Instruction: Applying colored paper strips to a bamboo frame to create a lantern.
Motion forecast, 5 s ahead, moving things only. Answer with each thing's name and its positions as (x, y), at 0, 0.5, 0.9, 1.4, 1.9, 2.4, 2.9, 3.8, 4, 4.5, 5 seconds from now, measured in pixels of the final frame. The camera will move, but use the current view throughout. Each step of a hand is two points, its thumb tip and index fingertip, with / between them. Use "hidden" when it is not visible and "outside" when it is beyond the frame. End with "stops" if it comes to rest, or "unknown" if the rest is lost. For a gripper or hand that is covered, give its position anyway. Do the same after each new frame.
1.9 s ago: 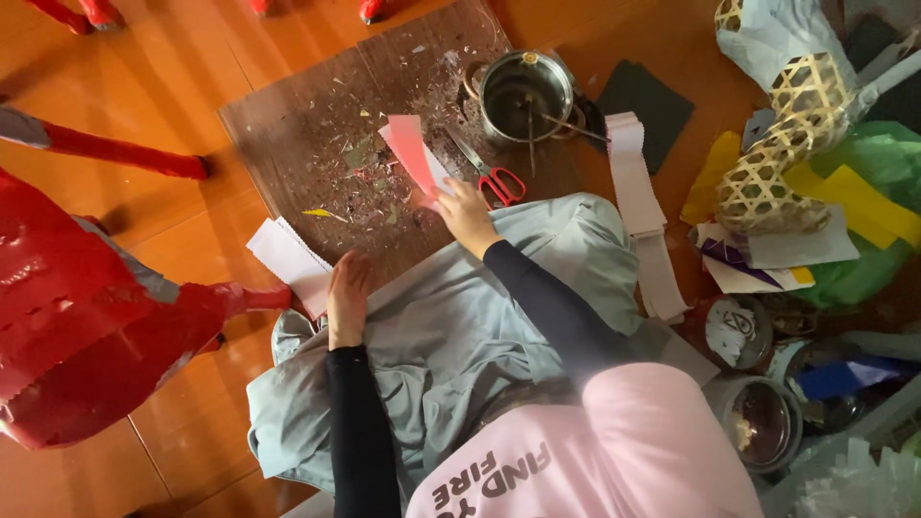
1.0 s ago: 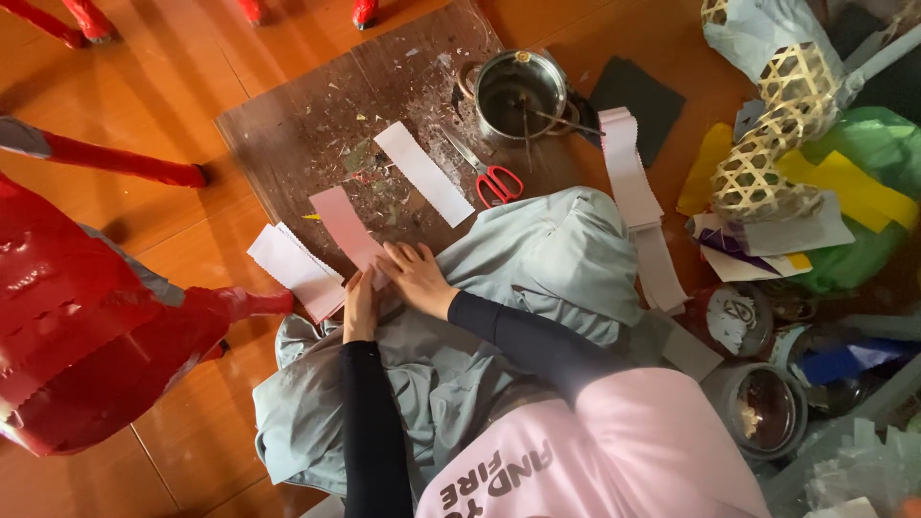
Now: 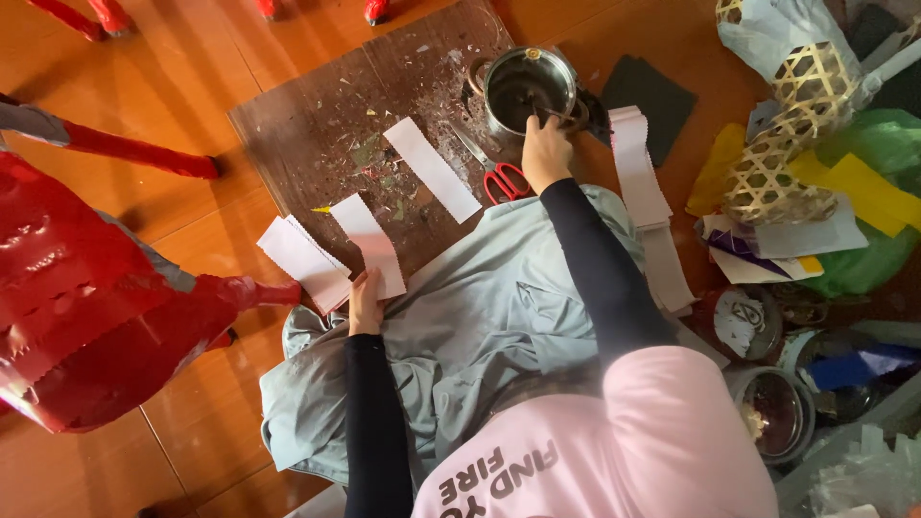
glue applicator stick: (538, 118) (512, 137) (505, 138) (491, 128) (478, 126) (377, 211) (356, 224) (403, 274) (411, 291) (355, 238) (358, 235)
left hand: (376, 267)/(382, 266) (376, 267)/(380, 265) (372, 267)/(379, 268) (371, 266)/(377, 265) (372, 268)/(378, 267) (378, 268)/(388, 258) (384, 271)/(389, 273) (381, 262)/(389, 252) (377, 263)/(388, 250) (390, 277)/(401, 266) (392, 279)/(405, 268)
right hand: (533, 139)/(534, 125) (519, 172)/(522, 150) (517, 171)/(507, 160) (514, 162)/(501, 166) (499, 169)/(494, 173) (426, 226)/(413, 215) (412, 231)/(393, 223) (463, 297)/(445, 285) (468, 309)/(448, 296) (403, 248)/(389, 240) (403, 246)/(389, 237)

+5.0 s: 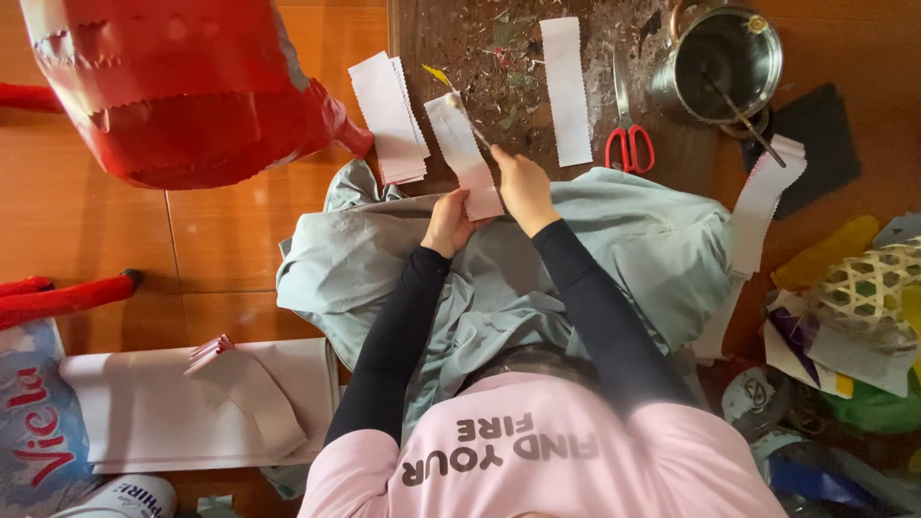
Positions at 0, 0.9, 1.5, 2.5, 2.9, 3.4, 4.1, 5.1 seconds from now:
red-and-white paper strip: (465, 155) (469, 149) (468, 150) (429, 187) outside outside outside (390, 198)
glue applicator stick: (476, 129) (763, 129) stops
red bamboo horse lantern: (158, 58) (158, 58) (158, 58) (158, 58) (158, 58) outside (135, 22) (375, 206)
left hand: (467, 188)/(484, 183) (466, 180)/(481, 175) (458, 179)/(474, 172) (333, 252)/(326, 248) outside outside outside (311, 140)/(355, 117)
right hand: (503, 163)/(493, 145) (620, 143)/(602, 137) (506, 212)/(500, 210) (488, 92)/(483, 89) outside outside outside (458, 180)/(425, 144)

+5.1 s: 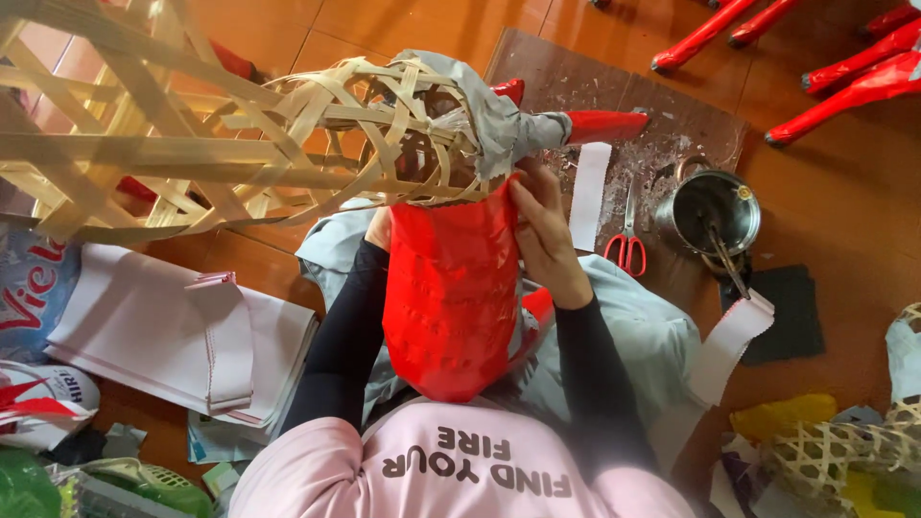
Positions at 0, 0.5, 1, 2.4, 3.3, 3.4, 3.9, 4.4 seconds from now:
red-and-white paper strip: (452, 227) (481, 161) hidden hidden hidden hidden hidden hidden
red bamboo horse lantern: (446, 223) (484, 182) (618, 109) (639, 116) (652, 96) (658, 92) (685, 89) (686, 94)
red-handled scissors: (627, 233) (627, 233) (627, 233) (627, 233) (648, 274) (655, 277) stops
left hand: (403, 171)/(441, 170) (422, 138)/(461, 124) (568, 190)/(573, 155) (546, 175)/(548, 143) (542, 175)/(545, 126) (548, 176)/(546, 114) (598, 135)/(608, 42) (600, 133)/(620, 74)
right hand: (523, 220)/(518, 182) (594, 176)/(592, 137) unknown

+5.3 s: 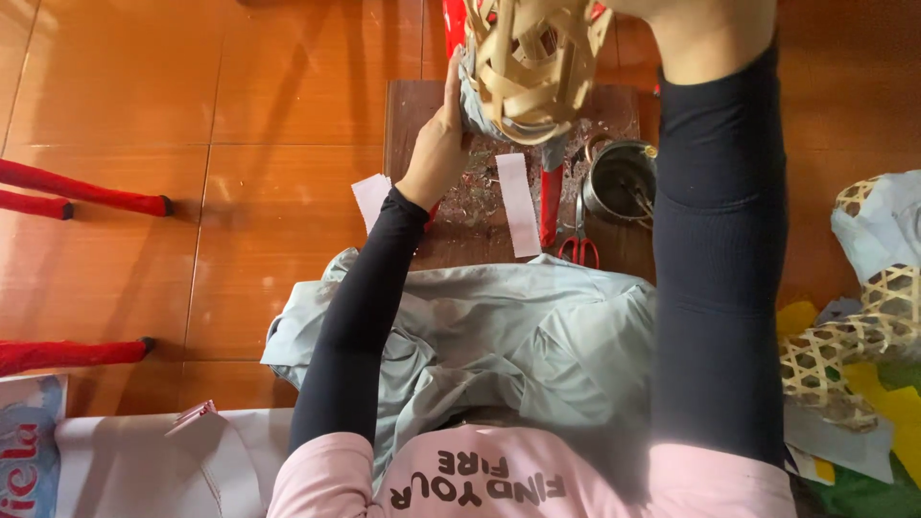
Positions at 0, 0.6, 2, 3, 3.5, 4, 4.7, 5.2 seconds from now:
red-and-white paper strip: (518, 204) (518, 204) (506, 249) (505, 261) stops
glue applicator stick: (643, 204) (643, 204) (643, 204) (726, 224) (736, 219) (689, 223) (685, 216) (698, 213)
red bamboo horse lantern: (521, 72) (553, 118) stops
left hand: (467, 133)/(447, 57) (440, 234)/(409, 179) (482, 279)/(493, 279) (486, 286)/(485, 273) stops
right hand: (689, 7)/outside (565, 228)/(569, 211) (490, 294)/(488, 291) (690, 235)/(693, 225) (689, 235)/(688, 233) (631, 248)/(632, 233) (638, 246)/(627, 242) (640, 243)/(648, 243)

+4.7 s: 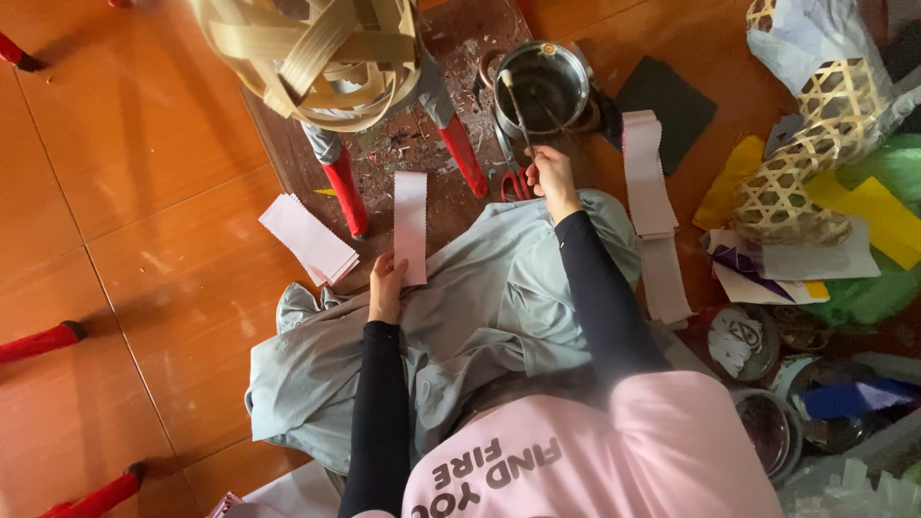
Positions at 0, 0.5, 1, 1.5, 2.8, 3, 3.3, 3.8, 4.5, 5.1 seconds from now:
red-and-white paper strip: (410, 227) (410, 227) (412, 228) (412, 229) (413, 227) (412, 226) (413, 228) (401, 224) (390, 229) (397, 223)
glue applicator stick: (520, 118) (529, 110) (530, 111) (531, 111) (530, 109) (529, 108) (530, 112) (535, 179) (378, 205) (420, 279)
right hand: (535, 153)/(524, 152) (532, 150)/(541, 145) (534, 153)/(542, 150) (536, 154)/(542, 150) (535, 151)/(542, 148) (535, 151)/(542, 149) (535, 152)/(543, 147) (556, 224)/(545, 226) (415, 220)/(406, 214) (461, 291)/(449, 283)

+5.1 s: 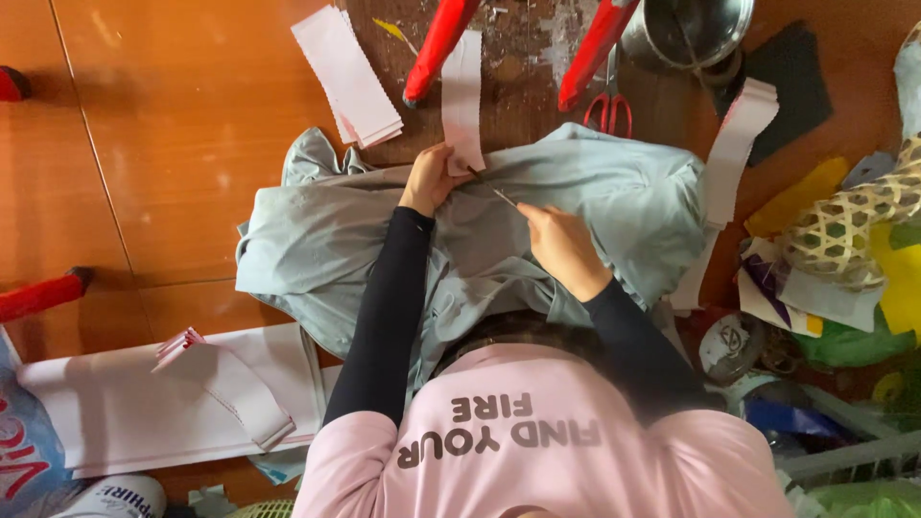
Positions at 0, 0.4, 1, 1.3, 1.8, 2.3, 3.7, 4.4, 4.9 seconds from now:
red-and-white paper strip: (462, 101) (464, 99) (464, 99) (462, 97) (452, 123) (450, 122) (506, 87) outside outside
glue applicator stick: (494, 189) (496, 199) (479, 69) (521, 54) (591, 57) (669, 62) hidden (737, 97) (737, 97)
left hand: (451, 146)/(460, 145) (450, 142)/(464, 136) (451, 140)/(468, 137) (449, 141)/(464, 137) (435, 146)/(452, 150) (438, 151)/(451, 147) (402, 97)/(398, 79) outside outside
right hand: (535, 218)/(523, 204) (534, 229)/(525, 214) (507, 110)/(502, 96) (540, 116)/(538, 94) (559, 244)/(556, 227) (648, 149)/(664, 115) (637, 76)/(654, 70) outside outside

